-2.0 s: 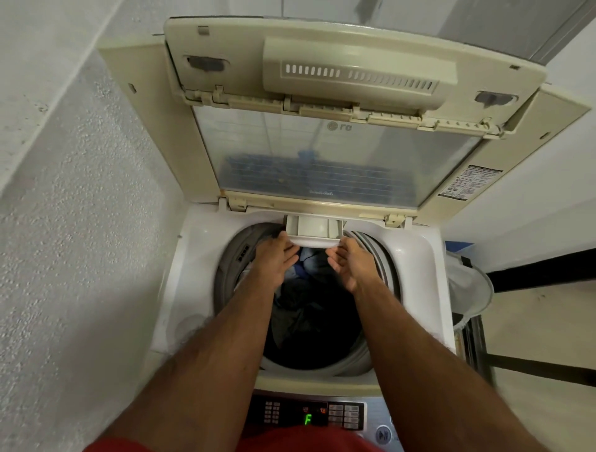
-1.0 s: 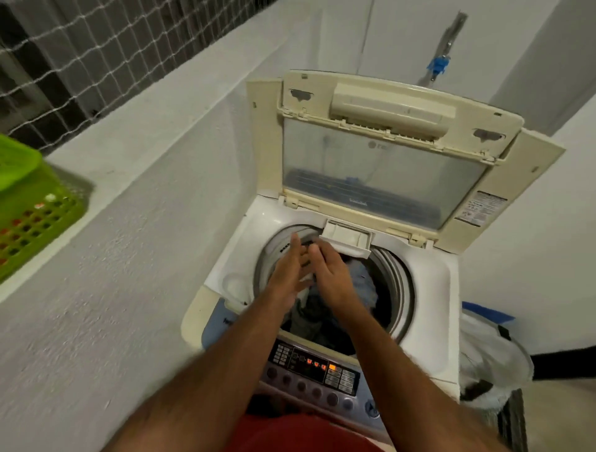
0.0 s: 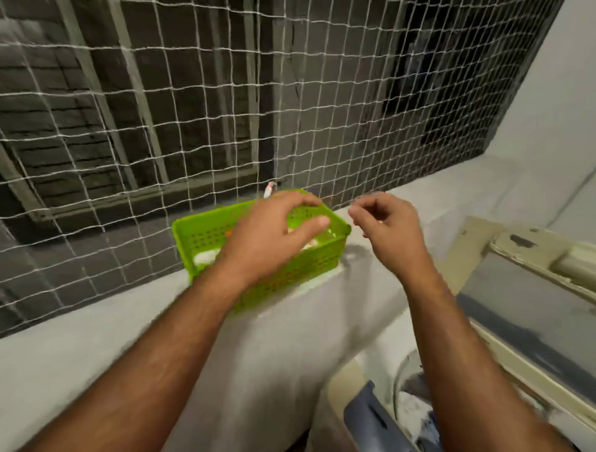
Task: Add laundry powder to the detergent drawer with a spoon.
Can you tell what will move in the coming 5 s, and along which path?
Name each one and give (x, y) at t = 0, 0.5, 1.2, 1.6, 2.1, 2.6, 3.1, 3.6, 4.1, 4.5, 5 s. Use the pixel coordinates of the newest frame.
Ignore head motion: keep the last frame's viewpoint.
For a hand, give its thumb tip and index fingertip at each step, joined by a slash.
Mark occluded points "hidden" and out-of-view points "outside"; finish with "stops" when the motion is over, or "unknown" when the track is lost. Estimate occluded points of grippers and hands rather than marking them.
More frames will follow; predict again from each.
metal spoon: hidden hidden hidden (290, 244) (288, 241) (286, 237) (284, 234) (285, 213) (290, 221) (286, 216) (309, 215)
left hand: (331, 219)/(324, 207) (271, 237)/(264, 213) (267, 236)/(262, 209) (267, 236)/(261, 209) (268, 238)/(261, 210) (269, 238)/(262, 210) (268, 239)/(262, 210) (268, 240)/(262, 211) (268, 242)/(262, 213) (269, 241)/(262, 212) (269, 235)/(262, 212)
right hand: (350, 208)/(350, 211) (306, 228)/(305, 231) (312, 246)/(312, 240) (304, 245)/(307, 236) (311, 245)/(307, 239) (308, 249)/(306, 248) (297, 225)/(298, 219) (297, 196)/(295, 198) (307, 200)/(305, 206) (293, 217)/(287, 216) (334, 195)/(331, 193)

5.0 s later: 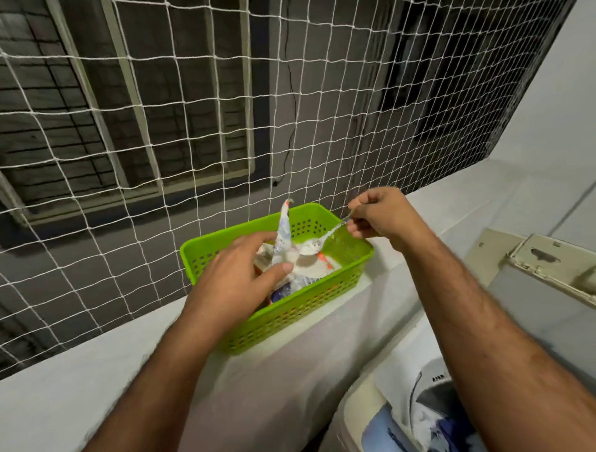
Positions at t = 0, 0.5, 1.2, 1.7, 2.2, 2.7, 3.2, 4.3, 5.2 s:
metal spoon: (328, 234) (418, 233) (584, 406) (569, 423) (584, 419) (480, 291) (322, 235) (311, 245) (512, 303)
left hand: (292, 263)/(281, 235) (429, 266)/(398, 229) (547, 438)/(529, 387) outside/(491, 398) outside/(485, 389) (472, 348)/(451, 294) (319, 280)/(297, 224) (308, 287)/(290, 220) (509, 343)/(483, 283)
right hand: (354, 212)/(352, 211) (459, 218)/(455, 218) outside outside/(586, 428) outside (532, 300)/(526, 293) (353, 214)/(345, 211) (331, 218)/(326, 220) (563, 297)/(562, 299)

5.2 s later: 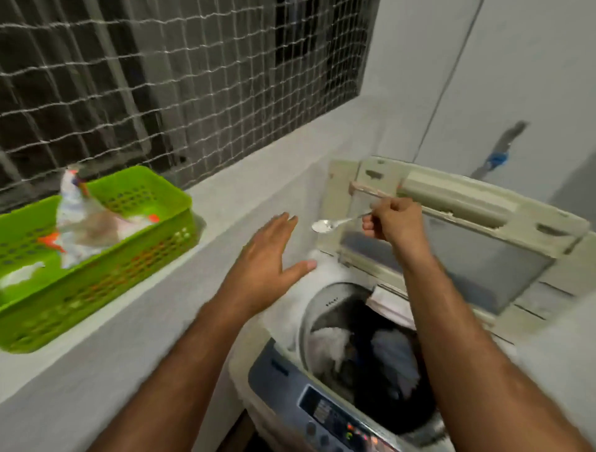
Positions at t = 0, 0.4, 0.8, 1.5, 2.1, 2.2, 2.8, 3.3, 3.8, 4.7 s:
metal spoon: (340, 222) (419, 291) (419, 303) (407, 298) (377, 267) (360, 252) (173, 184) (132, 212) (121, 219) (258, 184)
left hand: (316, 257)/(296, 210) (375, 316)/(363, 275) (377, 320)/(369, 286) (370, 319)/(366, 290) (349, 287)/(334, 245) (332, 282)/(313, 236) (126, 229)/(78, 169) (87, 258)/(73, 197) (97, 252)/(67, 188) (230, 224)/(199, 158)
right hand: (375, 207)/(372, 208) (451, 297)/(445, 295) (445, 309)/(438, 306) (420, 305)/(416, 302) (416, 274)/(414, 273) (395, 255)/(392, 254) (214, 162)/(204, 157) (144, 171)/(129, 177) (126, 203)/(113, 209) (290, 158)/(286, 160)

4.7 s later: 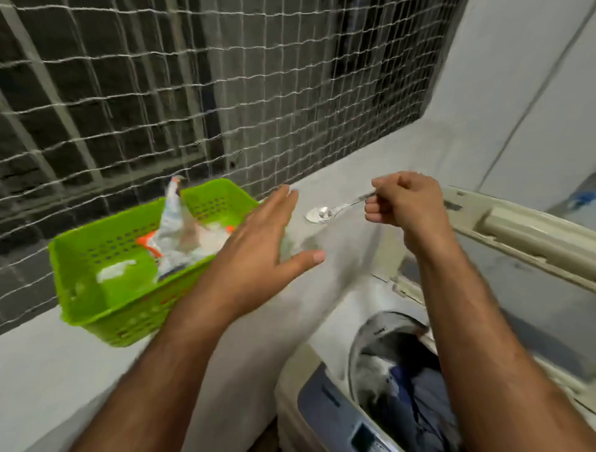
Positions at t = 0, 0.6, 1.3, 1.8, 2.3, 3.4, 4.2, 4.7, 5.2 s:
metal spoon: (340, 208) (511, 341) (472, 344) (474, 340) (489, 332) (240, 193) (220, 217) (227, 222) (209, 234)
left hand: (328, 253)/(298, 181) (459, 366)/(440, 317) (447, 372)/(435, 329) (456, 363)/(445, 323) (462, 346)/(449, 300) (203, 254)/(186, 184) (197, 272)/(170, 190) stops
right hand: (378, 185)/(373, 187) (560, 349)/(552, 353) (490, 347)/(483, 345) (492, 349)/(484, 343) (530, 345)/(526, 346) (266, 155)/(260, 157) (215, 179)/(212, 182) (226, 183)/(219, 190) (211, 208)/(205, 216)

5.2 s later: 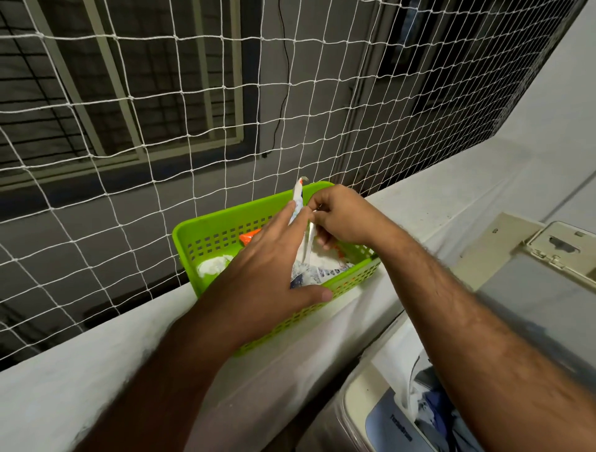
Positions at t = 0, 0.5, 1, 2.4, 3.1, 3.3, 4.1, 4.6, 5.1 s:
metal spoon: (309, 240) (317, 238) (335, 219) (420, 217) outside outside (568, 399) (586, 386) (533, 321)
left hand: (337, 295)/(315, 196) (337, 294)/(313, 196) (339, 296)/(315, 195) (448, 277)/(401, 182) outside/(581, 327) (583, 402)/(563, 347) (511, 401)/(497, 370) (525, 389)/(510, 344) (528, 347)/(507, 281)
right hand: (315, 213)/(308, 221) (327, 201)/(319, 206) (362, 183)/(355, 186) (464, 189)/(459, 193) outside outside (587, 412)/(578, 408) outside (585, 333)/(582, 332)

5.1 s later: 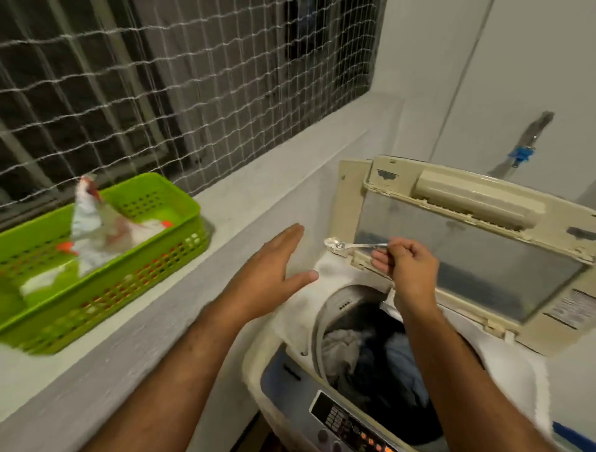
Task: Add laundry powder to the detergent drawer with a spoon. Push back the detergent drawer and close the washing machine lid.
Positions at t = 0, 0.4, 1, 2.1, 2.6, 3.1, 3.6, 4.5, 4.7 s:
white detergent drawer: (391, 304) (391, 304) (391, 304) (391, 304) (410, 304) (409, 309) (411, 304) (413, 297) (414, 295)
metal spoon: (356, 246) (221, 177) (166, 212) hidden hidden hidden hidden hidden hidden
left hand: (319, 268)/(304, 218) (191, 242)/(158, 178) (151, 237)/(112, 182) (389, 293)/(386, 267) (384, 299)/(382, 307) (386, 303)/(386, 310) (391, 293)/(392, 302) (384, 252)/(399, 280) (384, 251)/(403, 278)
right hand: (393, 243)/(388, 243) (263, 164)/(257, 159) (175, 175)/(170, 177) (448, 297)/(438, 308) (434, 326)/(430, 334) (433, 329)/(423, 327) (437, 314)/(426, 315) (481, 294)/(433, 304) (480, 297)/(433, 306)

